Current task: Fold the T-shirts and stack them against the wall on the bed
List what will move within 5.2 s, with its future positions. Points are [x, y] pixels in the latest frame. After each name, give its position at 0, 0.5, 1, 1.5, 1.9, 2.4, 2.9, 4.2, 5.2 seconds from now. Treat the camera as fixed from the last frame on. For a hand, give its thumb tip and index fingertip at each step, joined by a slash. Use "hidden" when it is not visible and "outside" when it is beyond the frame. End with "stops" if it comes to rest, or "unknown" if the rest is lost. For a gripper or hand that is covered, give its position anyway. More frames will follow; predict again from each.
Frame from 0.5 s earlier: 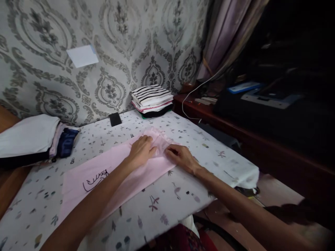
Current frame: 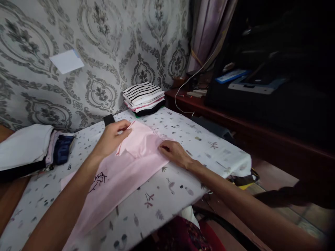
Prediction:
pink T-shirt: [121, 169] [116, 170] [118, 171] [120, 170] [122, 169] [122, 169] [121, 170] [111, 173] [111, 173]
left hand: [131, 130]/[133, 132] [115, 186]/[122, 186] [120, 159]/[122, 161] [122, 149]/[122, 151] [118, 161]/[118, 157] [112, 163]/[115, 156] [110, 161]/[114, 156] [135, 172]/[135, 157] [121, 179]/[117, 161]
right hand: [162, 148]/[160, 153] [158, 139]/[162, 150] [159, 142]/[159, 145] [158, 139]/[161, 143] [156, 139]/[160, 143] [156, 139]/[160, 143] [157, 140]/[159, 144] [149, 157]/[149, 141] [131, 154]/[132, 143]

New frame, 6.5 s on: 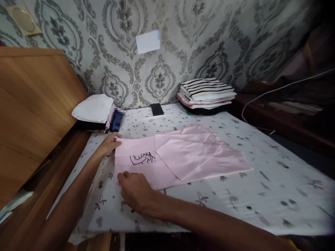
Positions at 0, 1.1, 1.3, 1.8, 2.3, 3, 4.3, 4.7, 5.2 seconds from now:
pink T-shirt: [175, 155] [201, 153] [199, 154] [199, 155] [180, 156] [191, 153] stops
left hand: [122, 143]/[121, 139] [170, 134]/[167, 134] [168, 130]/[166, 130] [168, 126]/[164, 128] [126, 131]/[127, 133] [173, 130]/[168, 132] [168, 129]/[166, 132] [156, 134]/[156, 135] [152, 135]/[152, 135]
right hand: [125, 187]/[120, 184] [187, 165]/[186, 167] [186, 166]/[185, 170] [184, 168]/[178, 168] [131, 176]/[129, 180] [182, 172]/[173, 163] [192, 171]/[182, 162] [165, 155]/[164, 144] [164, 153]/[162, 144]

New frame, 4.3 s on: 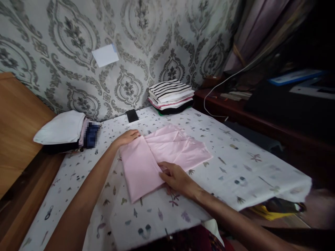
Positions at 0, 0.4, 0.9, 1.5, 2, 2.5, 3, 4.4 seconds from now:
pink T-shirt: [160, 155] [164, 155] [165, 154] [159, 156] [161, 157] [161, 156] [159, 157] [144, 168]
left hand: [139, 135]/[139, 138] [130, 143]/[130, 143] [126, 144]/[127, 144] [136, 202]/[137, 203] [128, 208]/[138, 202] [122, 170]/[120, 173] [122, 149]/[120, 148] [103, 153]/[102, 152]
right hand: [160, 173]/[153, 166] [137, 163]/[137, 151] [137, 160]/[137, 151] [137, 164]/[133, 160] [137, 164]/[133, 159] [135, 168]/[133, 164] [137, 194]/[136, 192] [128, 202]/[124, 204]

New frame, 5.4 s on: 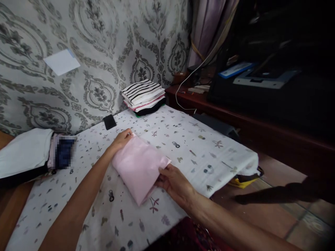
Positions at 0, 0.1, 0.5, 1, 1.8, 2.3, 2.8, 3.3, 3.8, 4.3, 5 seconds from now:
pink T-shirt: [140, 167] [140, 166] [139, 164] [139, 166] [137, 163] [128, 164] [128, 164] [128, 164] [128, 164] [128, 167] [124, 158]
left hand: [133, 135]/[131, 137] [132, 135]/[130, 137] [120, 143]/[121, 143] [122, 145]/[123, 145] [156, 171]/[160, 161] [159, 173]/[163, 167] [110, 150]/[111, 154] [111, 153]/[112, 154] [155, 223]/[161, 197] [114, 177]/[113, 173] [112, 153]/[111, 153]
right hand: [154, 168]/[153, 161] [155, 168]/[155, 161] [145, 179]/[144, 178] [140, 188]/[143, 188] [172, 165]/[170, 167] [138, 156]/[132, 155] [125, 155]/[123, 149] [123, 158]/[123, 148] [121, 147]/[120, 143] [123, 146]/[124, 144] [136, 136]/[138, 133]

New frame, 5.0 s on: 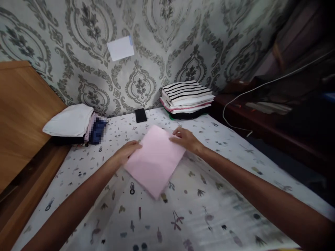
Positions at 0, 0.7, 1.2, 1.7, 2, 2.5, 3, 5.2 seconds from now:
pink T-shirt: [155, 159] [171, 148] [193, 78] [188, 86] [185, 88] stops
white T-shirt with plaid letters: [70, 121] [70, 121] [70, 121] [70, 121] [70, 121] [70, 121] [71, 120] [145, 162]
left hand: [142, 148]/[141, 147] [158, 152]/[153, 146] [179, 84]/[174, 77] [172, 92]/[169, 85] [171, 93]/[167, 89] [149, 135]/[152, 129] [78, 131]/[78, 130] [87, 125]/[88, 125]
right hand: [170, 139]/[172, 136] [183, 126]/[181, 130] [212, 73]/[209, 72] [206, 80]/[202, 78] [198, 81]/[200, 76] [179, 92]/[178, 89] [161, 134]/[156, 136] [216, 95]/[200, 104]

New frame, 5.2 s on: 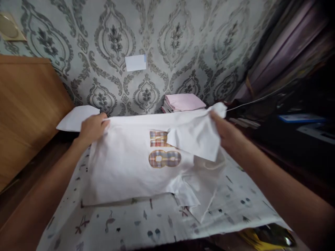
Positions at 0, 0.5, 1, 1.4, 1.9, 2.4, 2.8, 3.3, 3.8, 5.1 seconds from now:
white T-shirt with plaid letters: [154, 159] [152, 170] [156, 173] [156, 179] [160, 178] [157, 166] stops
left hand: [107, 121]/[105, 121] [108, 159]/[106, 154] unknown
right hand: [217, 107]/[202, 113] [202, 172]/[210, 165] [229, 181]/[231, 190] [218, 182]/[217, 178] [190, 150]/[185, 151] unknown

